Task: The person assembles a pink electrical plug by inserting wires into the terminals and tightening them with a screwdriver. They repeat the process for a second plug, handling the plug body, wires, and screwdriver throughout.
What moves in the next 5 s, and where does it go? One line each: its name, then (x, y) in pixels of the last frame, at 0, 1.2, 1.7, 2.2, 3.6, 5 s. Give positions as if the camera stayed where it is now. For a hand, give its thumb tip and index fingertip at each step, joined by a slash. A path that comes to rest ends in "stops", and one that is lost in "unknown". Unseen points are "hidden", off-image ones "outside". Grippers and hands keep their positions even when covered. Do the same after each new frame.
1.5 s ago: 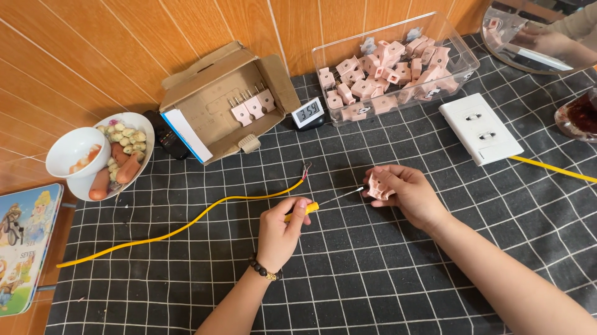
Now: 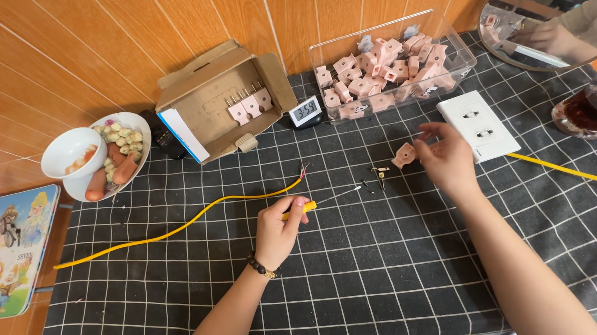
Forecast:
right hand: (416, 144)/(421, 129) (409, 143)/(413, 136) (401, 154)/(404, 143) (382, 177)/(382, 170) (375, 178)/(369, 173) (372, 177)/(364, 169)

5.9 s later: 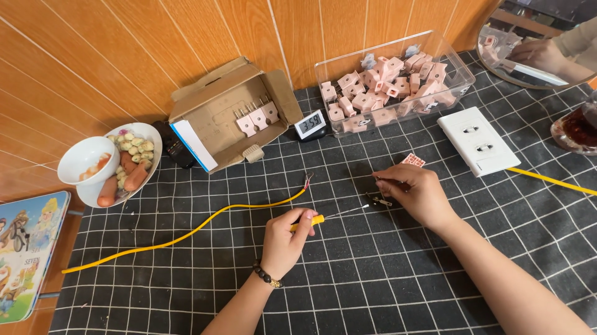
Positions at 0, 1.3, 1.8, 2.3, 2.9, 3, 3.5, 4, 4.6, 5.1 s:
metal plug pin: (381, 182) (375, 189) (373, 195) stops
left hand: (311, 215)/(318, 217) (313, 218)/(316, 208) (316, 222)/(324, 215) (317, 217)/(321, 204) (307, 210)/(314, 211) (306, 209)/(313, 209) (321, 217)/(319, 209) (320, 221)/(320, 210) (318, 217)/(320, 204) (311, 212)/(320, 209)
right hand: (380, 185)/(374, 176) (382, 191)/(374, 186) (379, 198)/(372, 193) (373, 196)/(371, 190) (368, 200)/(365, 194) (370, 196)/(368, 190) stops

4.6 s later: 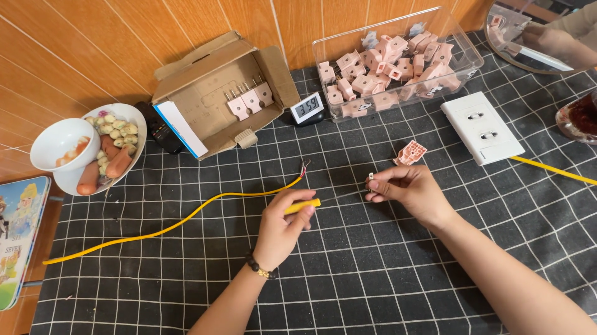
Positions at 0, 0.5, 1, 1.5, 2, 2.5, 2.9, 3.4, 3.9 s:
metal plug pin: (369, 181) (368, 183) (369, 181) (362, 190) (355, 199) stops
left hand: (311, 206)/(313, 192) (304, 201)/(314, 198) (299, 197)/(311, 201) (291, 193)/(305, 196) (293, 194)/(306, 199) (295, 196)/(306, 198) (310, 203)/(310, 190) (316, 211)/(317, 200) (309, 204)/(318, 197)
right hand: (369, 184)/(367, 179) (368, 186)/(366, 180) (369, 182)/(367, 175) (357, 200)/(356, 191) (389, 196)/(390, 189) (383, 189)/(382, 183) (376, 180)/(372, 176) (375, 180)/(370, 176) (372, 185)/(372, 181)

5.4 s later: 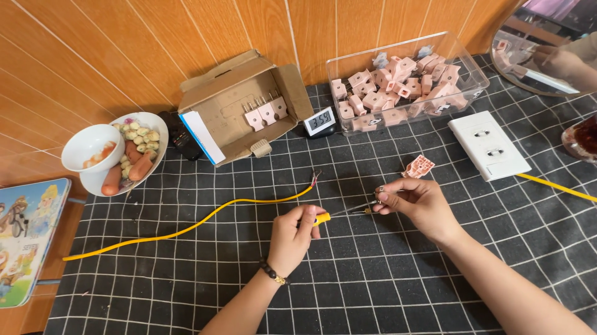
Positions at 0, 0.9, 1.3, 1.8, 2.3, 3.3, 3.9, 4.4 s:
yellow-handled screwdriver: (324, 218) (315, 211) (316, 211) (310, 208) stops
yellow cable with stripped ends: (199, 223) (199, 223) (199, 223) (199, 226) (208, 241) (208, 245) (214, 242) (215, 243)
metal plug pin: (380, 195) (381, 191) (379, 194) (377, 196) (361, 241) (365, 212) (361, 211) (360, 216)
left hand: (313, 209)/(323, 211) (316, 217)/(317, 207) (321, 212)/(316, 199) (307, 209)/(315, 193) (329, 221)/(342, 210) (326, 226)/(343, 213) (333, 232)/(354, 224) (334, 234)/(356, 227)
right hand: (379, 198)/(377, 193) (380, 197)/(378, 191) (380, 197)/(378, 191) (377, 201)/(373, 180) (364, 246)/(345, 198) (368, 218)/(364, 211) (369, 212)/(362, 207) (366, 217)/(362, 210)

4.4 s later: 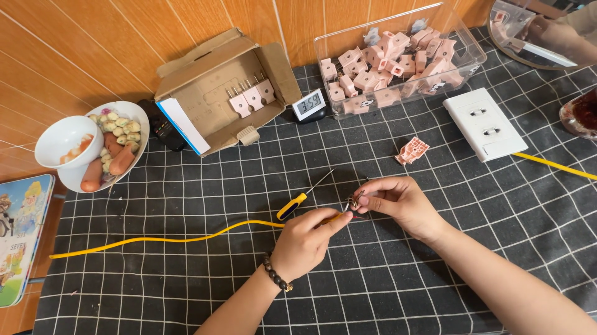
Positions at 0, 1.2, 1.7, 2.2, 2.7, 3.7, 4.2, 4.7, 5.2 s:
yellow-handled screwdriver: (300, 198) (300, 198) (310, 208) (308, 207) (311, 207) (310, 209) (312, 206) (312, 211) (310, 210)
yellow cable with stripped ends: (204, 237) (183, 220) stops
metal plug pin: (354, 202) (365, 189) (371, 187) (367, 189) (367, 190) (367, 192) (371, 189) (370, 186) (373, 183)
left hand: (329, 222)/(350, 214) (296, 208)/(302, 188) (305, 207)/(310, 203) (298, 202)/(306, 205) (306, 209)/(312, 204) (298, 205)/(305, 190) (307, 207)/(311, 188) (301, 199)/(310, 199) (314, 209)/(310, 199)
right hand: (362, 203)/(356, 196) (370, 189)/(367, 184) (374, 186)/(372, 181) (369, 193)/(369, 185) (368, 195)/(370, 186) (367, 198)/(368, 188) (371, 194)/(372, 184) (370, 192)/(371, 183) (376, 183)/(375, 177)

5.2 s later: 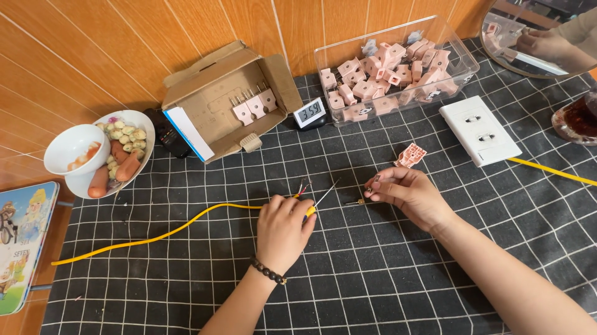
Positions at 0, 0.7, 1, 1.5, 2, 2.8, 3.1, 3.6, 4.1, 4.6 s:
yellow-handled screwdriver: (311, 211) (313, 205) (313, 205) (313, 205) (313, 205) (313, 205) (313, 205) (313, 205) (312, 208) (292, 186)
yellow cable with stripped ends: (187, 224) (198, 227) (201, 233) (209, 224) (210, 225) (210, 225) (213, 228) (214, 231) (213, 245) (215, 231)
metal plug pin: (372, 186) (366, 194) (363, 205) (358, 205) (356, 210) (358, 224) (359, 214) (359, 212) (353, 220) (360, 193)
left hand: (315, 212)/(311, 202) (308, 211)/(313, 199) (316, 219)/(336, 201) (323, 221)/(346, 222) (327, 224)/(344, 224) (325, 227)/(345, 228) (334, 231)/(353, 233) (335, 234)/(358, 235) (309, 224)/(308, 200) (291, 194)/(286, 185)
right hand: (375, 186)/(374, 180) (368, 194)/(365, 191) (364, 206)/(362, 202) (363, 204)/(358, 203) (362, 208)/(356, 206) (362, 225)/(356, 223) (364, 216)/(358, 211) (362, 215)/(356, 210) (354, 223)/(350, 217) (360, 194)/(358, 191)

